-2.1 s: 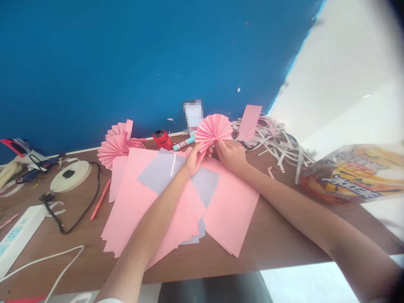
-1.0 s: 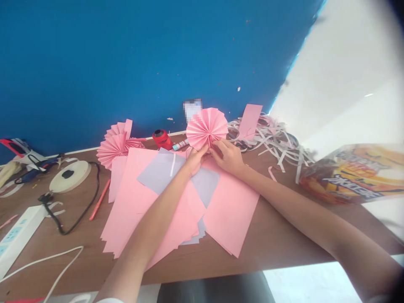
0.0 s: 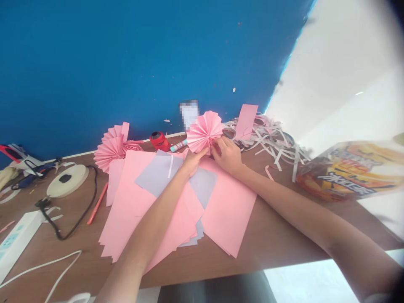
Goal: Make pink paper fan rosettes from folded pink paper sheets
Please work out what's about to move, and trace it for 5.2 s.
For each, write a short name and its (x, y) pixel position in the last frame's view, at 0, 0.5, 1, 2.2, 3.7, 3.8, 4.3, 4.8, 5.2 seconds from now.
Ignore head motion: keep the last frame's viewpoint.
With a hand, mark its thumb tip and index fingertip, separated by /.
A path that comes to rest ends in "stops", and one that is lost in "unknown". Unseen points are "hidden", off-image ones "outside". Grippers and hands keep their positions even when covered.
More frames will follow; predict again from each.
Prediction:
pink paper fan rosette: (205, 133) (206, 137) (206, 138) (206, 144) (205, 145) (206, 145) (208, 149) (208, 147) (206, 147)
left hand: (209, 149)/(206, 139) (205, 147)/(202, 138) (204, 147)/(202, 138) (207, 148)/(206, 140) (190, 142)/(198, 140) (190, 144)/(198, 140) (202, 144)/(201, 142) (201, 144)/(195, 149) (200, 143)/(196, 141)
right hand: (213, 146)/(213, 145) (217, 145)/(213, 146) (214, 145)/(213, 145) (214, 146)/(213, 146) (218, 144)/(214, 144) (218, 143)/(215, 143) (219, 144)/(216, 146) (220, 141)/(218, 144) (221, 145)/(215, 144)

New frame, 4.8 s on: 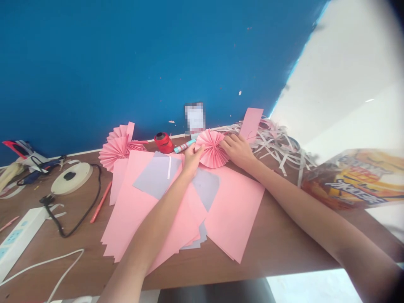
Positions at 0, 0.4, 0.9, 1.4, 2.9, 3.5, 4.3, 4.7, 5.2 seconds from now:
pink paper fan rosette: (212, 149) (211, 149) (210, 139) (209, 141) (211, 142) (209, 142) (210, 143) (208, 144) (209, 140)
left hand: (206, 146)/(199, 151) (205, 145)/(201, 143) (209, 149)/(203, 140) (205, 146)/(201, 141) (198, 145)/(197, 146) (200, 146)/(200, 144) (199, 143)/(197, 146) (197, 145)/(194, 140) (192, 140)/(196, 135)

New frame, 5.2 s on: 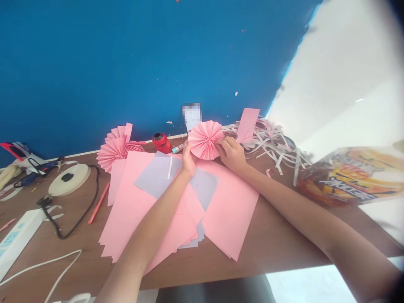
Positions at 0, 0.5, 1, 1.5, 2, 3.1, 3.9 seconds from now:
pink paper fan rosette: (206, 141) (204, 140) (195, 131) (124, 130) (115, 130) (132, 137) (132, 137)
left hand: (189, 141)/(194, 136) (203, 147)/(203, 140) (191, 139)/(193, 135) (125, 130)/(127, 129) (120, 133)/(125, 120) (211, 153)/(210, 162) (213, 158)/(213, 163)
right hand: (219, 145)/(216, 145) (215, 151)/(210, 145) (227, 141)/(221, 139) (219, 148)/(214, 146) (213, 158)/(210, 159) (211, 163)/(212, 157) (216, 164)/(217, 163)

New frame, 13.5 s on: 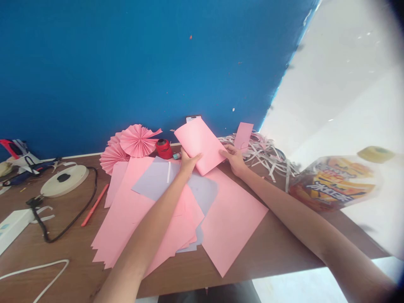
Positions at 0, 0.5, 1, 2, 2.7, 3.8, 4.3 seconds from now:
pink paper sheet: (201, 146) (199, 144) (208, 178) (213, 166) (210, 161) (211, 142) (210, 142)
left hand: (202, 154)/(189, 145) (200, 153)/(186, 144) (193, 147)/(201, 148) (204, 153)/(203, 150) (197, 149)/(196, 148) (200, 149)/(197, 143) (199, 149)/(200, 151)
right hand: (220, 151)/(220, 151) (216, 153)/(216, 155) (221, 158)/(218, 158) (225, 143)/(218, 145) (217, 156)/(217, 143) (215, 157)/(216, 150) (213, 158)/(215, 150)

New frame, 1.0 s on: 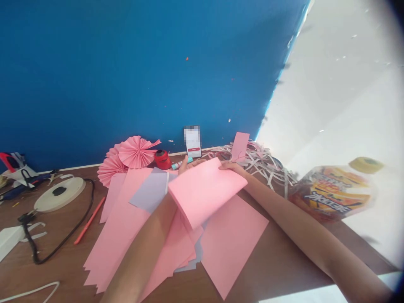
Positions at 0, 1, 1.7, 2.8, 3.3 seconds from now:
pink paper sheet: (207, 189) (211, 177) (209, 171) (209, 153) (208, 153)
left hand: (191, 158)/(199, 159) (202, 163)/(202, 160) (195, 160)/(194, 158) stops
right hand: (220, 169)/(217, 169) (223, 153)/(215, 155) (215, 167)/(214, 154) (213, 167)/(214, 160) (211, 168)/(213, 160)

